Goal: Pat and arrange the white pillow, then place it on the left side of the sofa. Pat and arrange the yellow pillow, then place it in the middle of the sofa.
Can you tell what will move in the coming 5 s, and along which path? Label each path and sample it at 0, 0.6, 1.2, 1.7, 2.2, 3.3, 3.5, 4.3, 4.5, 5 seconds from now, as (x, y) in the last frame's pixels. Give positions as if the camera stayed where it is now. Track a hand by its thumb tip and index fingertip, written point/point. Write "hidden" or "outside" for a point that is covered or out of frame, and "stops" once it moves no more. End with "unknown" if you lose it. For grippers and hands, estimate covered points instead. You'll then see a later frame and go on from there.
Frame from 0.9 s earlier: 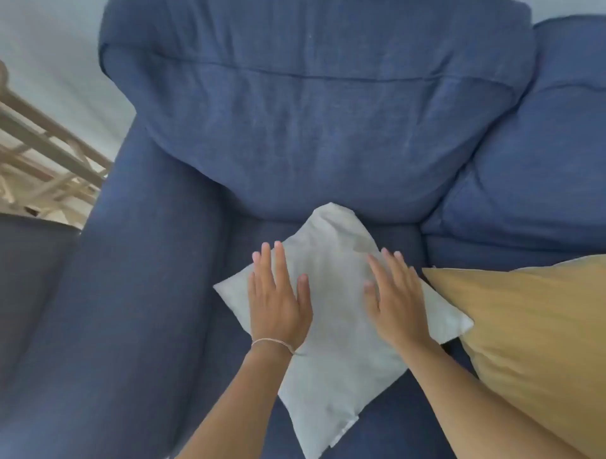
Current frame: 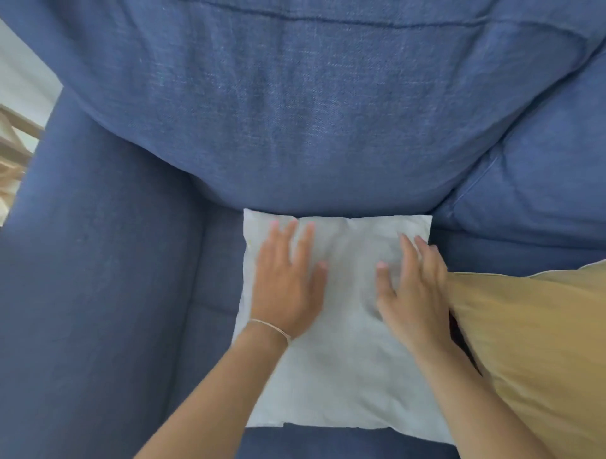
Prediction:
white pillow: (343, 322) (343, 323) (332, 324) (338, 309) (337, 219) (329, 227) (330, 223) (301, 218) stops
yellow pillow: (549, 355) (549, 355) (549, 355) (549, 355) (549, 355) (549, 355) (549, 355) outside outside outside
left hand: (318, 260)/(305, 225) (343, 270)/(336, 240) (288, 380)/(272, 342) (262, 223)/(261, 253) (202, 137)/(218, 160) (215, 160)/(232, 178) (214, 123)/(207, 156) (587, 362)/(531, 348) outside/(547, 327) outside
right hand: (383, 265)/(404, 237) (367, 262)/(369, 237) (409, 375)/(414, 343) (428, 219)/(411, 237) (484, 137)/(464, 151) (438, 195)/(427, 195) (451, 134)/(438, 151) outside outside outside

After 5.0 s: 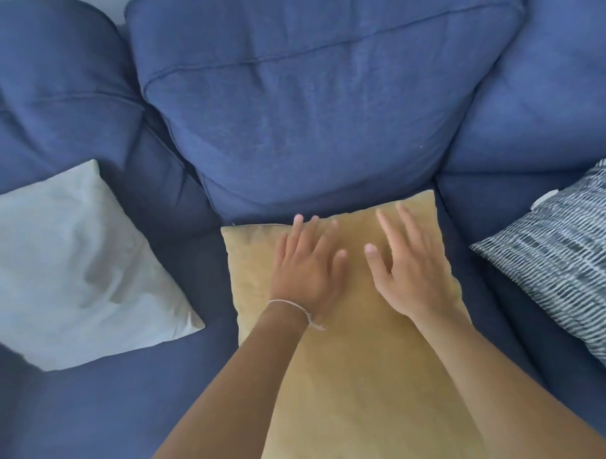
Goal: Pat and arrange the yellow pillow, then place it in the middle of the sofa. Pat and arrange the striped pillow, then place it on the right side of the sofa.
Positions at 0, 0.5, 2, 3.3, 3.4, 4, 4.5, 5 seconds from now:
yellow pillow: (358, 341) (357, 323) (324, 221) stops
striped pillow: (563, 256) (563, 256) (563, 256) outside outside outside outside outside
left hand: (338, 253)/(330, 224) (247, 220)/(250, 247) (302, 352)/(299, 353) outside/(589, 200) outside (563, 197)/(516, 203) outside (563, 230)/(566, 223)
right hand: (373, 248)/(387, 218) (409, 201)/(417, 216) (479, 314)/(480, 296) outside outside outside outside outside

